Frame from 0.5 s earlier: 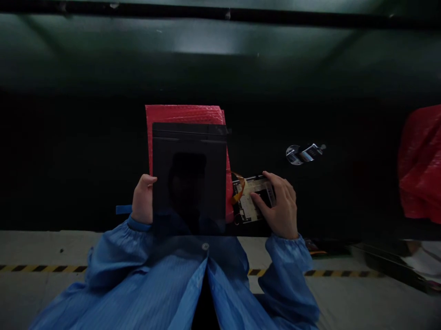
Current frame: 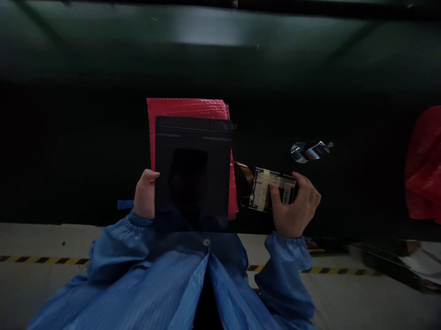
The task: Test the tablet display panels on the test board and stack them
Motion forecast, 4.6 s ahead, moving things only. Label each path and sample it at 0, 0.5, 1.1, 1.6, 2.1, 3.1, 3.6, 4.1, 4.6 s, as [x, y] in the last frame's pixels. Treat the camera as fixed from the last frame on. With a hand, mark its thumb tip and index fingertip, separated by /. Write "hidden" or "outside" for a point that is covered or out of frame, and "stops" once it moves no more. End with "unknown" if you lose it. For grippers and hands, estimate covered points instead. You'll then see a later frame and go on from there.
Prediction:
tablet display panel: [192, 174] [224, 148] [210, 168] [201, 187] [204, 188] [206, 192] [204, 186] [204, 188] [171, 195]
left hand: [156, 176]/[152, 176] [157, 164]/[153, 170] [166, 171]/[177, 170] [169, 183]/[183, 179] [172, 185]/[182, 184] [175, 184]/[184, 182] [175, 186]/[172, 186] unknown
right hand: [274, 183]/[291, 172] [293, 223]/[288, 180] [271, 232]/[272, 209] [268, 221]/[258, 201] [255, 227]/[245, 205] [193, 231]/[186, 210] [181, 246]/[180, 217] [198, 234]/[205, 202] [228, 215]/[225, 189]

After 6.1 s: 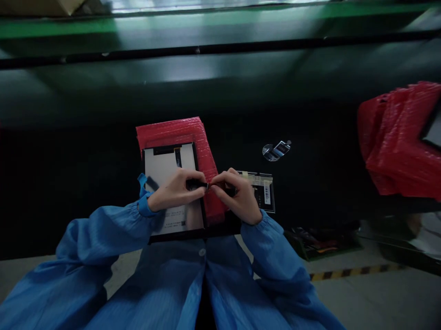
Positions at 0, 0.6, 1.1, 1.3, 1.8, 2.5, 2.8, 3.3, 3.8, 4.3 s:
left hand: [204, 188]/[206, 191] [204, 185]/[206, 188] [202, 182]/[204, 189] [203, 184]/[204, 192] [202, 188]/[200, 197] [185, 185]/[196, 184] [158, 141]/[162, 143] [178, 142]/[178, 146] [178, 142]/[180, 145] [177, 153]/[181, 149]
right hand: [213, 185]/[211, 188] [210, 184]/[209, 188] [209, 183]/[208, 186] [208, 185]/[207, 188] [206, 191]/[205, 195] [208, 186]/[209, 193] [214, 155]/[201, 156] [195, 163]/[184, 161] [191, 164]/[182, 159] [188, 167]/[181, 161]

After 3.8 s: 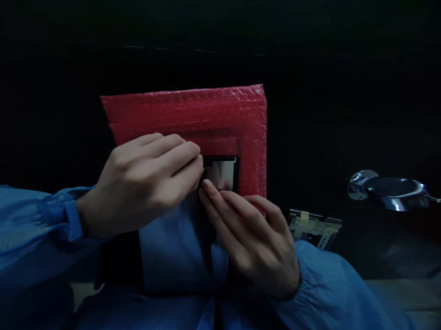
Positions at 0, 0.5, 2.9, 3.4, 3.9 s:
tablet display panel: [187, 226] [188, 226] hidden hidden [185, 188]
left hand: [199, 164]/[201, 166] [193, 180]/[203, 176] unknown
right hand: [222, 217]/[202, 194] [216, 218]/[199, 193] outside [336, 229]/[322, 219] [332, 228]/[322, 219]

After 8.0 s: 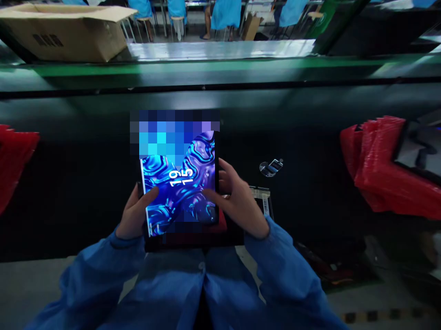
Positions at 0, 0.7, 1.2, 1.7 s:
tablet display panel: [179, 179] [182, 193] stops
left hand: [152, 183]/[156, 175] [188, 177]/[195, 158] [202, 190]/[205, 192] [155, 165]/[161, 168]
right hand: [203, 187]/[213, 156] [216, 188]/[214, 175] [209, 192]/[207, 194] [240, 177]/[234, 167]

